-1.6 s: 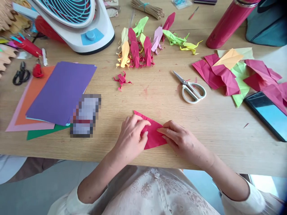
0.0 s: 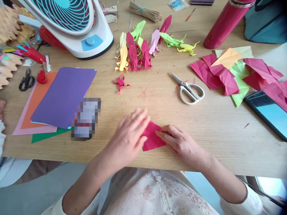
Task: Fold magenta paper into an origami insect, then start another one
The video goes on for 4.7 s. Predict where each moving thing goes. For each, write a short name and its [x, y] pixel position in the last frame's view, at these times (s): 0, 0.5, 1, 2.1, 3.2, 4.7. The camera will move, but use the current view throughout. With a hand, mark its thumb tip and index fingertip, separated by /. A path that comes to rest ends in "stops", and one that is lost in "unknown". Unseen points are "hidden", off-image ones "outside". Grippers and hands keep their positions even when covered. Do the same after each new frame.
magenta paper folded into a triangle: [152, 136] [151, 135] [153, 135] [146, 100] [150, 102] [155, 104]
left hand: [142, 135]/[151, 117] [153, 155]/[155, 131] [154, 156]/[154, 132] [148, 99]/[145, 97] [145, 100]/[145, 100] [121, 91]/[120, 87]
right hand: [165, 140]/[154, 135] [171, 147]/[158, 140] [188, 151]/[180, 147] [156, 108]/[156, 103] [152, 111]/[149, 109] [160, 102]/[157, 98]

